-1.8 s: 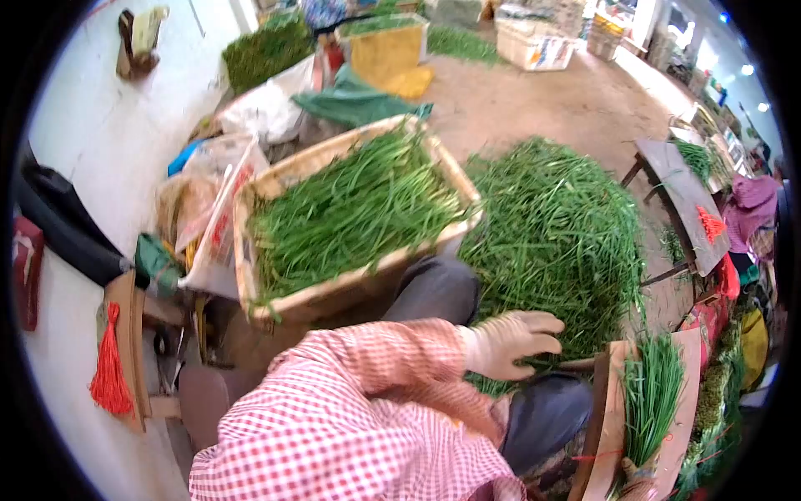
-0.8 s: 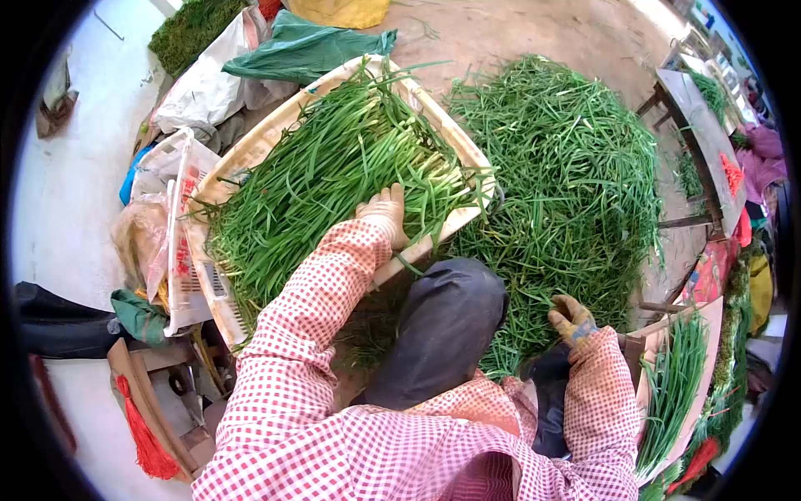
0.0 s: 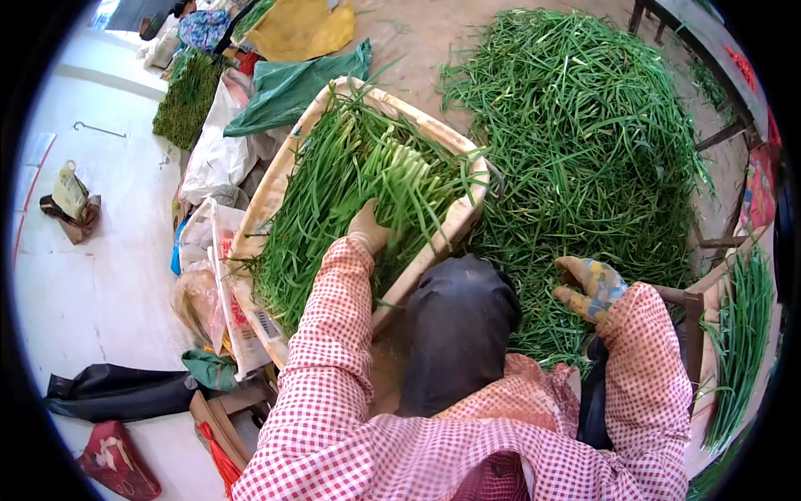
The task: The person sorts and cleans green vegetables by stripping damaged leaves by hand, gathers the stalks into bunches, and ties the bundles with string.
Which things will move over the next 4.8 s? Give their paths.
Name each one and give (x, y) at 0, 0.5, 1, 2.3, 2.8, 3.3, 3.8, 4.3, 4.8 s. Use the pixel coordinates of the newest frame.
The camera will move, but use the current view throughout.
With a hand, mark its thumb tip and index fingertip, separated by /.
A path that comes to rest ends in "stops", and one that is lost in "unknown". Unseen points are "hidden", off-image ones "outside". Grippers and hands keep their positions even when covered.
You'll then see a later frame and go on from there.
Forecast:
bunch of long green stalks with pale ends: (382, 200) (371, 210) (372, 221) (314, 304) (437, 359) (747, 333) (558, 390) (642, 302) (740, 329)
left hand: (399, 231)/(376, 202) (377, 231)/(377, 217) (363, 235)/(369, 210) (365, 239)/(377, 215) (412, 272)/(425, 240) (464, 371)/(491, 328) (486, 300)/(600, 274) (624, 352)/(663, 283) (647, 436)/(726, 240)
right hand: (561, 293)/(561, 263) (468, 176)/(468, 160) (394, 126)/(387, 128) (317, 316)/(302, 299) unknown

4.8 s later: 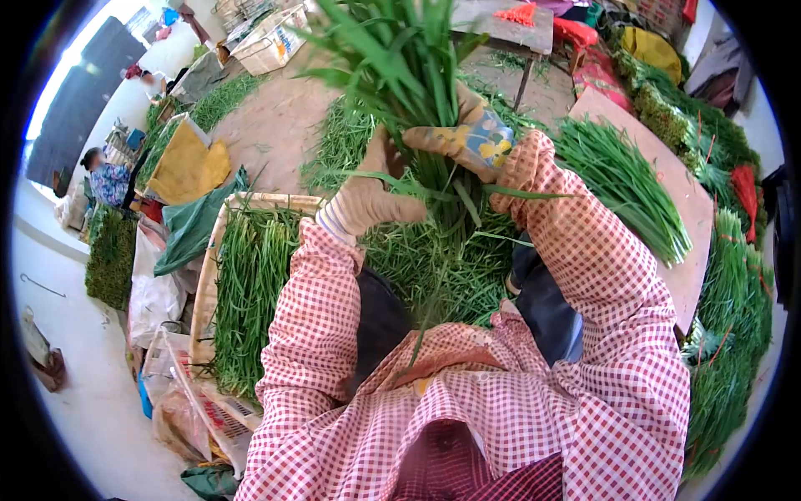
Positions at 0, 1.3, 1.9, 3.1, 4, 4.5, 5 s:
bunch of long green stalks with pale ends: (425, 132) (307, 195) (353, 224) (350, 156) (349, 156) (371, 211) (373, 236)
handful of damaged green leaves: hidden hidden (487, 265) (478, 250) (479, 224) (477, 253) (481, 278)
left hand: (434, 215)/(411, 121) (276, 166)/(280, 146) (324, 158)/(333, 158) (289, 136)/(301, 128) (289, 138)/(304, 124) (304, 164)/(324, 155) (302, 204)/(314, 170)
right hand: (404, 138)/(403, 83) (482, 314)/(482, 307) (458, 290)/(438, 259) (462, 232)/(454, 232) (471, 244)/(468, 224) (468, 244)/(458, 222) (485, 259)/(453, 246)

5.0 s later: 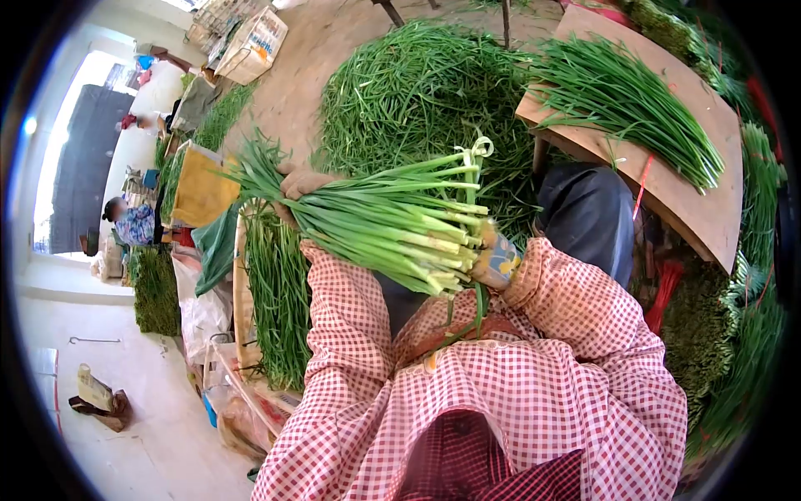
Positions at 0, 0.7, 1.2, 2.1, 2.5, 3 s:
bunch of long green stalks with pale ends: (357, 215) (321, 232) (317, 213) (242, 210) (286, 195) (409, 280)
handful of damaged green leaves: (476, 238) (436, 152) (506, 166) (465, 229) hidden hidden
left hand: (280, 204)/(281, 169) (251, 230)/(244, 190) (245, 201)/(244, 180) (183, 218)/(173, 195) (213, 213)/(214, 196) (388, 368)/(398, 340)
right hand: (476, 216)/(437, 208) (434, 201)/(404, 155) (495, 191)/(500, 194) (493, 241)/(486, 217) (382, 199)/(347, 208) (457, 192)/(442, 193)

